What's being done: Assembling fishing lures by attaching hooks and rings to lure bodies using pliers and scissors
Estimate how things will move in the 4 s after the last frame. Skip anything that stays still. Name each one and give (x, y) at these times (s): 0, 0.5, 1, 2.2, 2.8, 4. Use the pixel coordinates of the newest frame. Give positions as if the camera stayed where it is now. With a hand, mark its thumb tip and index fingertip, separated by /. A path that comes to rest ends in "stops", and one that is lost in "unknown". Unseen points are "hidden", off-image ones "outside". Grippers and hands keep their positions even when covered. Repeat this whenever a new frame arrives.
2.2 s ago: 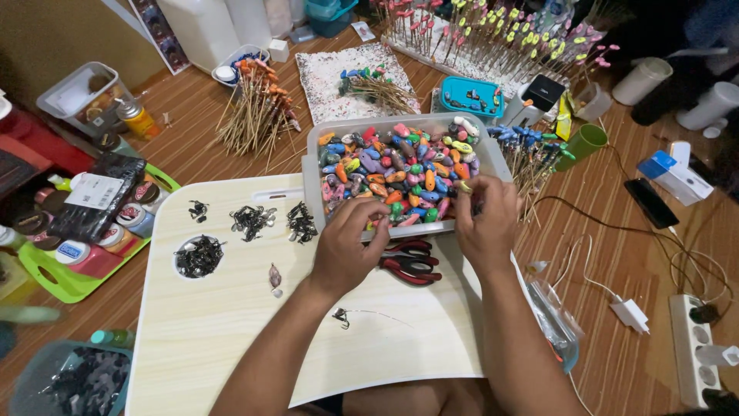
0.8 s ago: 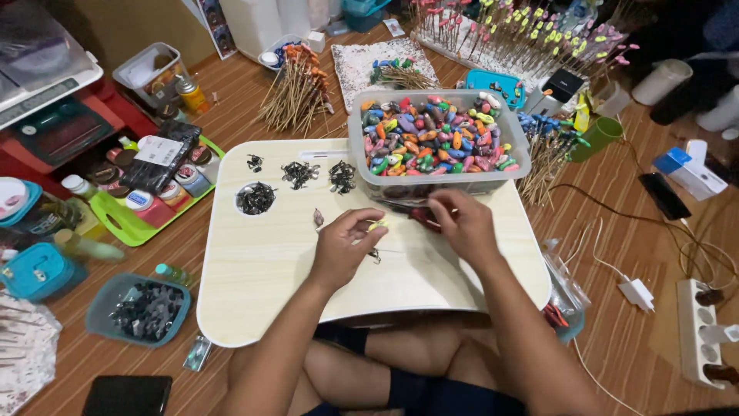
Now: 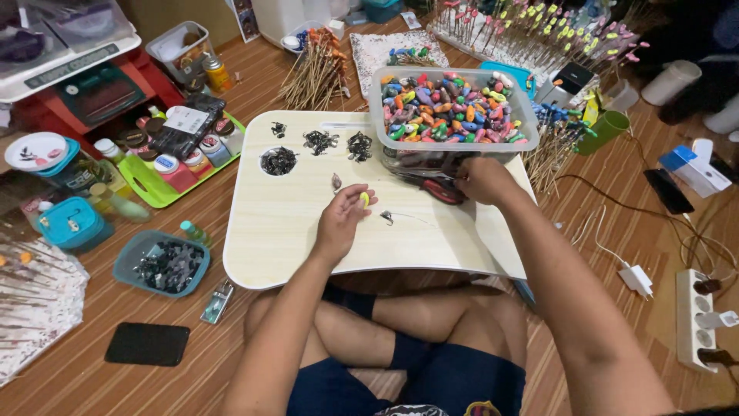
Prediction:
yellow lure body: (364, 200) (370, 203) (377, 175) (369, 151) (369, 154) (369, 158)
black-handled scissors: hidden (452, 178) (403, 218) (390, 203) (392, 205) (408, 205)
left hand: (362, 202)/(365, 186) (365, 203)/(370, 190) (370, 171)/(378, 157) (362, 151)/(372, 136) stops
right hand: (461, 184)/(464, 181) (460, 200)/(473, 188) (402, 244)/(398, 252) (395, 228)/(393, 243) (395, 231)/(396, 245) (407, 234)/(408, 246)

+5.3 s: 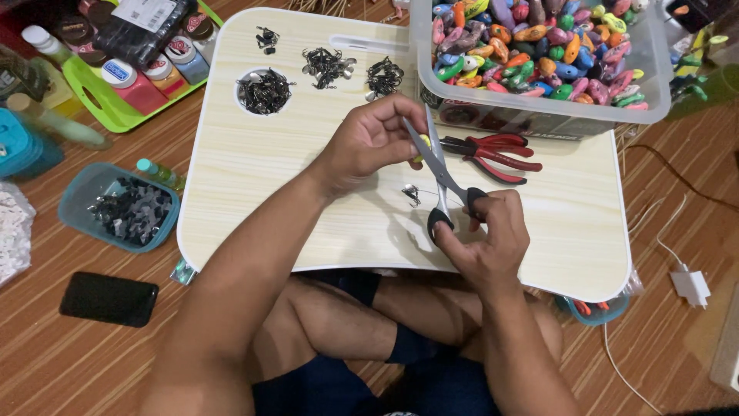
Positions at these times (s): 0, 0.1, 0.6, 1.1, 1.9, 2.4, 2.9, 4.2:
yellow lure body: (421, 146) (422, 146) (420, 150) (414, 151) (402, 99) (421, 107) (416, 113) (320, 149)
black-handled scissors: (442, 179) (444, 179) (445, 176) (437, 175) (438, 168) (453, 162) stops
fishing hook with wire: (411, 194) (411, 194) (411, 194) (411, 194) (411, 194) (411, 194) (407, 192) (415, 126)
left hand: (421, 148)/(424, 123) (421, 148)/(424, 124) (420, 146)/(420, 121) (417, 141)/(414, 117) (411, 108)/(404, 85) (423, 124)/(424, 97) (420, 125)/(421, 101) (408, 130)/(432, 119)
right hand: (436, 218)/(467, 216) (437, 214)/(467, 213) (437, 211)/(467, 210) (433, 212)/(464, 215) (459, 193)/(473, 174) (438, 207)/(435, 183) (432, 194)/(434, 190) (490, 162)/(498, 149)

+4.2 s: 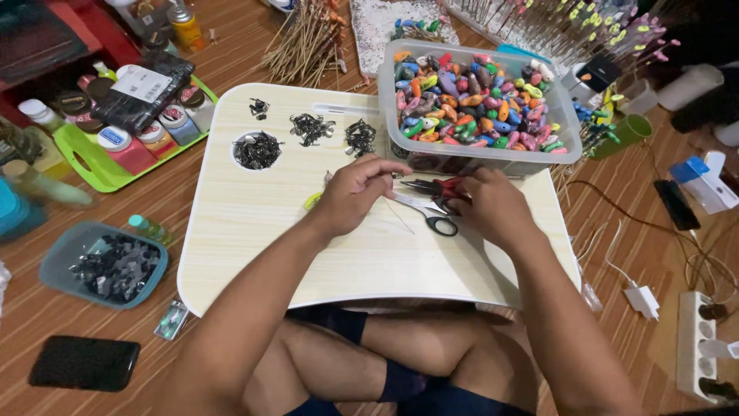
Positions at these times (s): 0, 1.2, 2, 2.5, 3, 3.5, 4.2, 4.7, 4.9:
red-handled needle-nose pliers: (445, 191) (458, 214) (459, 219) (455, 223) (454, 221) (460, 217) (459, 203) stops
fishing hook with wire: (395, 177) (413, 195) (410, 199) (408, 202) (406, 199) (410, 190) (419, 184) (401, 193) (401, 195)
left hand: (388, 181)/(406, 172) (413, 205)/(424, 185) (411, 208)/(425, 192) (408, 211)/(420, 198) (406, 210)/(419, 196) (404, 204)/(410, 178) (411, 178)/(405, 199) (401, 179)/(399, 184) (402, 177)/(400, 183)
right hand: (455, 205)/(461, 195) (474, 233)/(458, 212) (463, 235)/(460, 230) (449, 238)/(465, 243) (447, 232)/(458, 236) (470, 233)/(467, 226) (432, 205)/(432, 201) (469, 215)/(459, 199) (475, 211)/(467, 196)

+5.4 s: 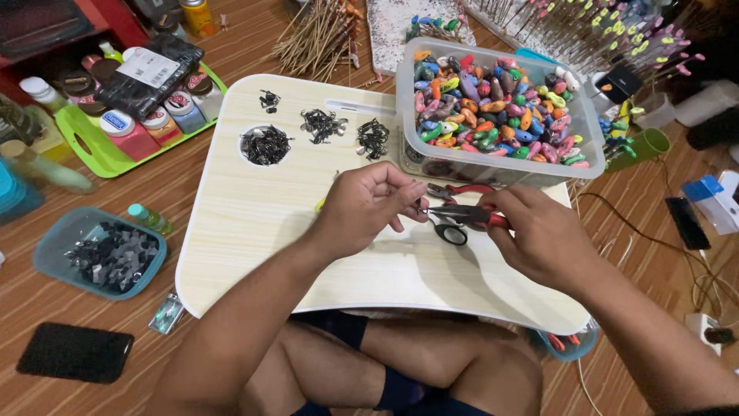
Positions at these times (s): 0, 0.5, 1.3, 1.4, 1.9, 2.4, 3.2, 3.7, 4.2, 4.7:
yellow lure body: (320, 205) (320, 205) (320, 205) (320, 205) (320, 205) (320, 205) (320, 205) (329, 205) (438, 183) (432, 185)
red-handled needle-nose pliers: (480, 216) (475, 219) (474, 207) (477, 205) (475, 210) (466, 196) (470, 203) stops
fishing hook with wire: (420, 209) (420, 212) (416, 220) (419, 210) (420, 218) (403, 189) (417, 227) (430, 261) (462, 242) (453, 226)
left hand: (419, 191)/(416, 193) (421, 191)/(418, 198) (422, 191)/(420, 200) (420, 191)/(418, 198) (424, 200)/(419, 205) (409, 172)/(404, 174) (418, 247)/(416, 244) (342, 216)/(336, 202) (440, 179)/(452, 162) (434, 175)/(444, 162)
right hand: (496, 224)/(490, 206) (486, 227)/(485, 215) (489, 183)/(500, 184) (490, 186)/(501, 187) (487, 191)/(501, 191) (474, 215)/(485, 192) (428, 219)/(416, 218) (449, 220)/(433, 209) (473, 212)/(458, 201) (459, 220)/(451, 201)

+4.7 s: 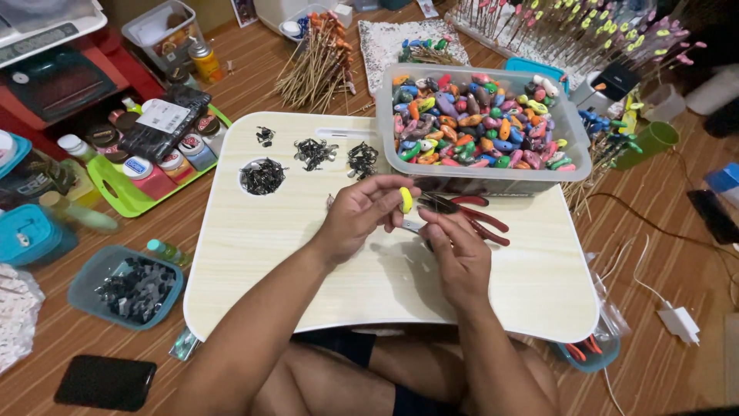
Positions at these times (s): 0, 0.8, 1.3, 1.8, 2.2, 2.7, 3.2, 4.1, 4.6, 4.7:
yellow lure body: (405, 200) (400, 196) (409, 212) (410, 218) (410, 220) (410, 218) (410, 219) (411, 223) (414, 229) (413, 229)
fishing hook with wire: (425, 237) (414, 233) (411, 233) (411, 235) (411, 237) (412, 234) (412, 233) (409, 239) (411, 255) (411, 255)
left hand: (399, 191)/(410, 178) (381, 189)/(399, 173) (389, 203)/(409, 192) (393, 209)/(410, 199) (391, 209)/(409, 200) (391, 208)/(408, 200) (390, 209)/(408, 201) (392, 211)/(408, 205) (394, 215)/(409, 211) (394, 216)/(408, 211)
right hand: (429, 231)/(421, 214) (411, 234)/(413, 214) (408, 238)/(414, 227) (405, 238)/(412, 229) (405, 238)/(414, 230) (407, 235)/(416, 228) (405, 236)/(415, 230) (407, 239)/(415, 233) (412, 243)/(418, 238) (414, 245)/(418, 239)

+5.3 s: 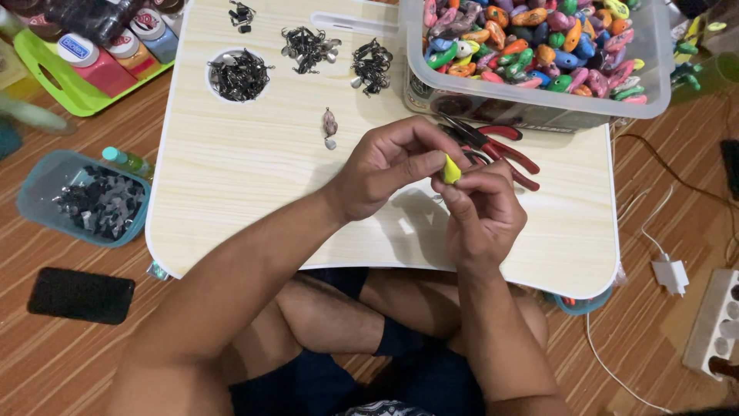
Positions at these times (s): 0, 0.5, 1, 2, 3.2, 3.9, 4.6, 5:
yellow lure body: (450, 170) (454, 175) (439, 144) (433, 151) (428, 138) (451, 181) (436, 161) (454, 156)
fishing hook with wire: (443, 199) (441, 194) (436, 189) hidden (426, 177) (428, 183) (432, 198) (433, 206)
left hand: (436, 155)/(454, 151) (441, 166)/(454, 164) (426, 136)/(444, 123) (448, 170)/(426, 132) (451, 164)/(421, 119) (454, 197)/(463, 173) (453, 183)/(436, 146) (456, 197)/(426, 134)
right hand: (445, 187)/(452, 182) (447, 186)/(454, 183) (443, 180)/(444, 165) (432, 179)/(436, 171) (430, 177)/(434, 169) (439, 172)/(437, 165) (436, 180)/(432, 174) (454, 182)/(447, 173)

